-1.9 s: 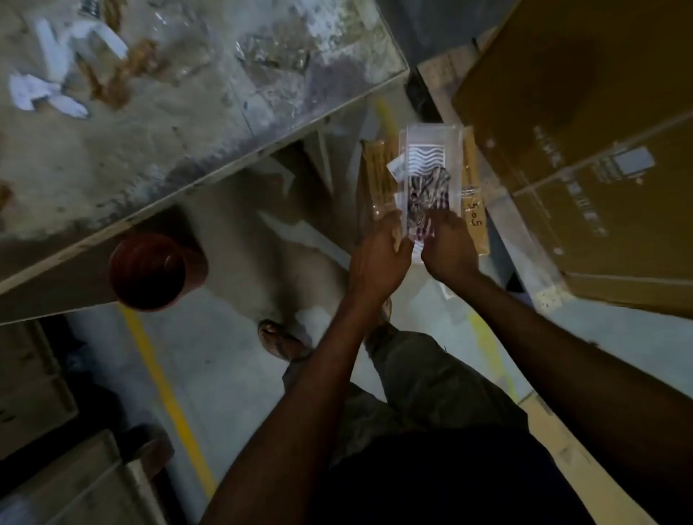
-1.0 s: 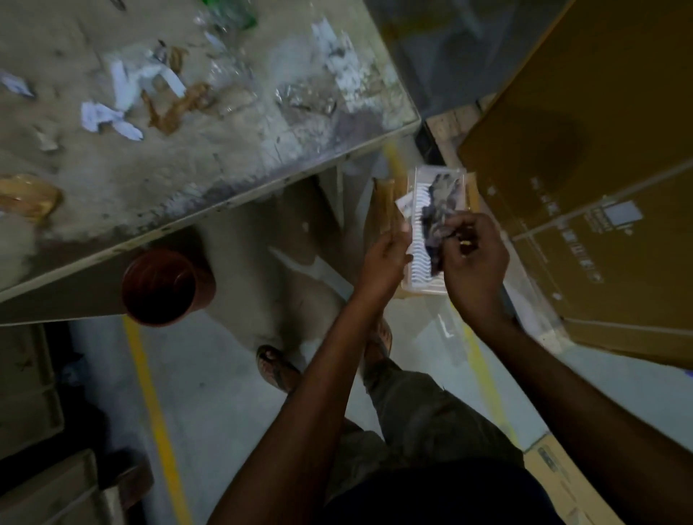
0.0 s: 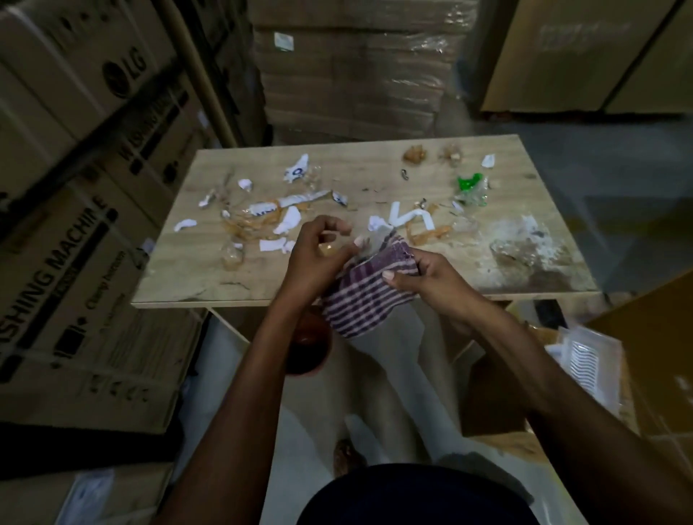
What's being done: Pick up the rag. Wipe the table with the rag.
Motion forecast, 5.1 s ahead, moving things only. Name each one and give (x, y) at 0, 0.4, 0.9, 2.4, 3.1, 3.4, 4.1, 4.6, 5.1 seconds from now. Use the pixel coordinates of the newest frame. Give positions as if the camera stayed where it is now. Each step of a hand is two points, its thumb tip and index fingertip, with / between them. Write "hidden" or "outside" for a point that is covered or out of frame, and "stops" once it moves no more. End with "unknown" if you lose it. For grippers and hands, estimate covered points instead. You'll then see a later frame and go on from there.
purple checkered rag: (368, 290) (334, 272) (260, 258) (191, 203) (206, 237) (244, 213) (293, 175) (299, 163) (272, 212)
white paper scrap printed with O: (297, 169) (297, 169) (297, 169) (297, 169) (297, 169) (297, 169) (324, 171) (342, 181) (344, 176)
left hand: (362, 239)/(350, 236) (334, 264)/(332, 246) (250, 249)/(232, 248) (165, 235)/(171, 228) (187, 246)/(191, 236) (192, 242)/(198, 227) (231, 201)/(234, 188) (232, 201)/(238, 187) (222, 223)/(229, 208)
right hand: (383, 276)/(376, 265) (324, 248)/(335, 233) (261, 232)/(244, 236) (186, 224)/(183, 205) (208, 258)/(206, 235) (233, 235)/(233, 214) (282, 194)/(292, 173) (289, 178)/(300, 160) (266, 237)/(264, 211)

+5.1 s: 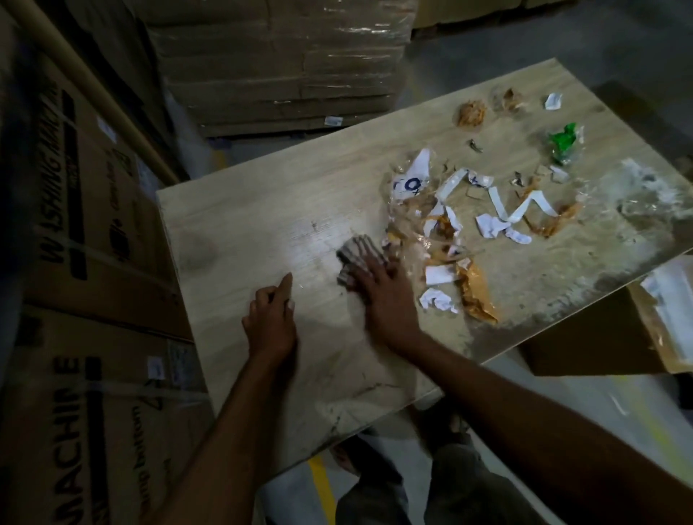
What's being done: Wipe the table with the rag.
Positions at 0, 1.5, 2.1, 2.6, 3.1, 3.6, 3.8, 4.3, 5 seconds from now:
purple checkered rag: (361, 261) (524, 312) (600, 225) (602, 192) (638, 193) (664, 155) (589, 149) (591, 156) (618, 116)
green and clear plastic wrapper: (563, 142) (563, 142) (563, 142) (563, 142) (563, 142) (563, 142) (527, 140) (441, 226) (441, 226)
clear plastic wrapper: hidden (650, 208) (650, 208) (650, 208) (620, 214) (522, 281) stops
left hand: (289, 303)/(285, 274) (472, 350)/(465, 328) (537, 313)/(530, 277) (566, 283)/(547, 255) (620, 259)/(616, 240) (598, 256)/(597, 249) (605, 244)/(599, 244) (594, 231)/(593, 232) (614, 201)/(604, 195)
right hand: (368, 299)/(349, 264) (572, 327)/(525, 317) (605, 268)/(606, 231) (623, 218)/(615, 189) (641, 229)/(629, 201) (668, 168)/(668, 151) (600, 170)/(589, 142) (602, 176)/(591, 157) (633, 126)/(615, 120)

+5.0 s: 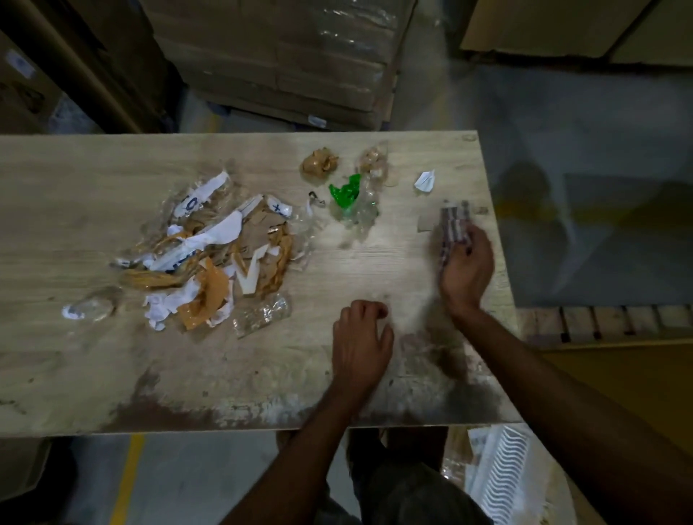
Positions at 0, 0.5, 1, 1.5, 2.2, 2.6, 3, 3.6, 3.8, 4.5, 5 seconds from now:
purple checkered rag: (455, 227) (394, 209) (420, 132) (344, 149) (340, 211) (332, 230) (369, 197) (344, 241) (302, 278) (210, 383) (137, 391)
green and clear plastic wrapper: (348, 195) (348, 195) (348, 195) (348, 195) (348, 195) (348, 195) (348, 195) (348, 195) (247, 284) (224, 288) (232, 242)
small white paper scrap: (424, 182) (407, 174) (404, 180) (404, 180) (329, 235) (316, 231) (301, 235) (301, 235) (301, 235) (301, 235) hidden
left hand: (387, 326)/(384, 313) (396, 291)/(385, 292) (383, 262)/(373, 272) (381, 269)/(375, 277) (383, 298)/(376, 303) (347, 353)/(339, 354) (332, 356)/(323, 359) (295, 355)/(292, 360) (201, 342)/(198, 349) (101, 364)/(105, 377) (45, 370)/(62, 377)
right hand: (457, 247)/(461, 231) (416, 234)/(418, 210) (432, 155)/(423, 132) (365, 174)/(356, 151) (362, 237)/(344, 213) (348, 263)/(332, 234) (364, 228)/(374, 198) (346, 271)/(352, 241) (303, 309)/(297, 276) (231, 404)/(221, 368) (158, 419)/(142, 394)

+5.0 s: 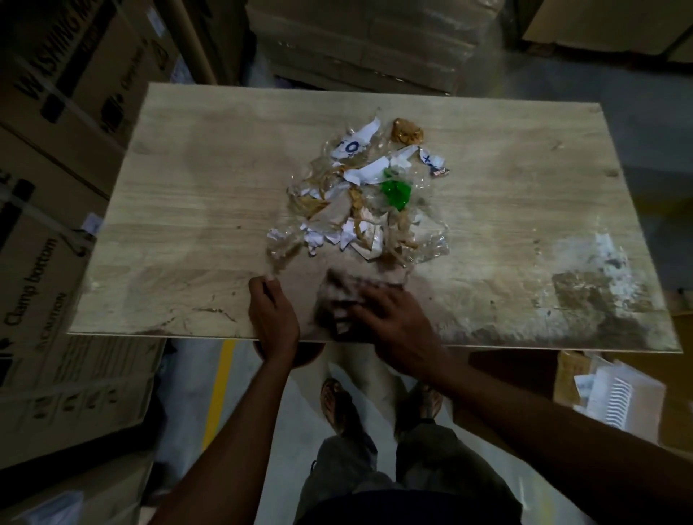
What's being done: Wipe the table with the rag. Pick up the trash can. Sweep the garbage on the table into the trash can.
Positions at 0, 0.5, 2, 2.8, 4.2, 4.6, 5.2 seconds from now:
purple checkered rag: (349, 301) (306, 280) (432, 145) (488, 213) (320, 365) (323, 374) (327, 429)
red plastic trash can: (303, 353) (303, 353) (303, 353) (303, 353) (303, 353) (271, 396) (292, 511)
left hand: (266, 280)/(272, 289) (233, 279)/(245, 295) (303, 194)/(302, 216) (325, 277)/(318, 303) (290, 366)/(289, 373) (274, 373)/(259, 378) (281, 453)/(288, 460)
right hand: (369, 324)/(353, 303) (315, 304)/(307, 279) (442, 158)/(436, 145) (492, 235)/(498, 213) (322, 357)/(319, 356) (324, 362)/(321, 365) (348, 421)/(358, 402)

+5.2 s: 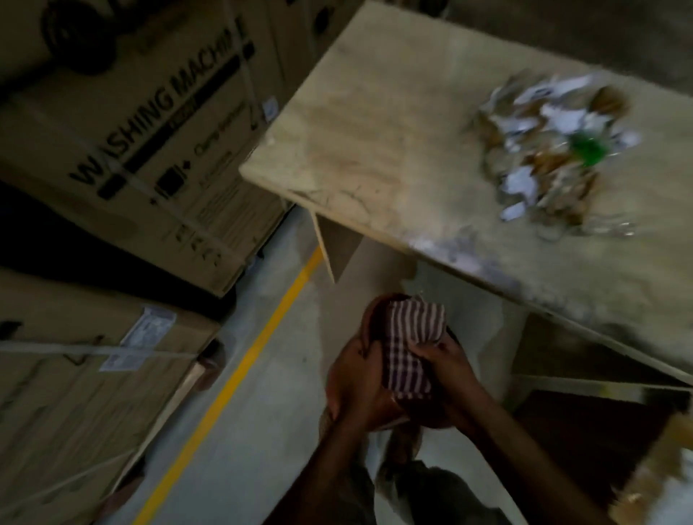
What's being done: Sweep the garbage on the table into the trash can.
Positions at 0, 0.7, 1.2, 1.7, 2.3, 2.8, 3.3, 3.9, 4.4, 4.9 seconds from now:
purple checkered rag: (412, 344) (561, 187) (533, 193) (494, 280) (495, 314) (477, 340) (469, 128) (464, 284) (594, 157) (583, 104)
red plastic trash can: (390, 366) (473, 332) (501, 335) (481, 339) (480, 337) (480, 331) (461, 315) (437, 320) (470, 324) (474, 324)
wide brown tape scrap: (549, 163) (549, 163) (546, 170) (508, 248) (489, 272) hidden hidden hidden hidden hidden
clear plastic wrapper: (609, 226) (609, 226) (609, 226) (584, 314) hidden hidden hidden hidden hidden hidden
left hand: (371, 337)/(369, 349) (440, 318)/(435, 333) (474, 313)/(473, 322) (468, 311)/(469, 321) (445, 323)/(457, 331) (430, 342)/(441, 337) (423, 333)/(426, 332) (407, 345)/(407, 348) (436, 339)/(439, 336) (444, 329)/(441, 323)
right hand: (439, 344)/(449, 336) (590, 210)/(560, 185) (553, 221)/(522, 211) (512, 311)/(486, 286) (517, 323)/(493, 300) (502, 349)/(472, 327) (501, 167)/(471, 146) (501, 309)/(466, 281) (599, 159)/(594, 148) (593, 123)/(572, 114)

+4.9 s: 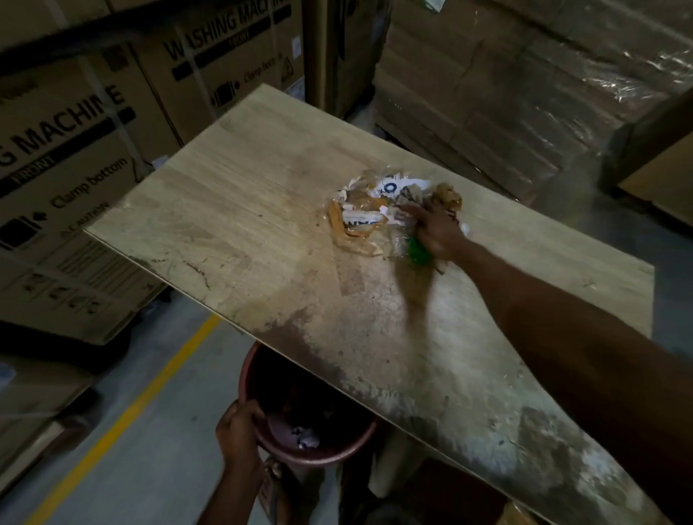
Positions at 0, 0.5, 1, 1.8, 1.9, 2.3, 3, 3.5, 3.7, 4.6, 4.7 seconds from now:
purple checkered rag: (413, 206) (377, 257) (322, 324) (292, 379) (374, 314) (328, 343) (440, 251) (305, 243) (279, 268) (272, 348) (274, 328)
red plastic trash can: (309, 407) (308, 406) (284, 413) (258, 421) (271, 417) (277, 414) (277, 408) (249, 392) (248, 391) (247, 398) (252, 401)
green and clear plastic wrapper: (418, 252) (366, 318) (292, 388) (217, 465) (231, 452) (237, 445) (238, 436) (216, 427) (211, 428) (215, 440) (219, 438)
white paper scrap printed with O: (396, 187) (385, 197) (376, 244) (371, 273) (371, 273) (371, 273) (371, 273) (337, 302) (309, 333) hidden hidden
left hand: (261, 417)/(259, 410) (264, 418)/(259, 417) (241, 429)/(234, 433) (212, 449)/(204, 453) (218, 445)/(211, 449) (223, 440)/(217, 442) (228, 434)/(218, 436) (201, 428)/(193, 430) (201, 425)/(193, 428) (209, 429)/(198, 437) (212, 428)/(203, 434)
right hand: (415, 225)/(410, 212) (373, 285)/(370, 267) (310, 361)/(310, 333) (320, 378)/(313, 349) (385, 334)/(389, 314) (344, 358)/(346, 333) (428, 266)/(438, 254) (323, 258)/(314, 247) (291, 286)/(282, 271) (289, 357)/(286, 343) (288, 340)/(283, 323)

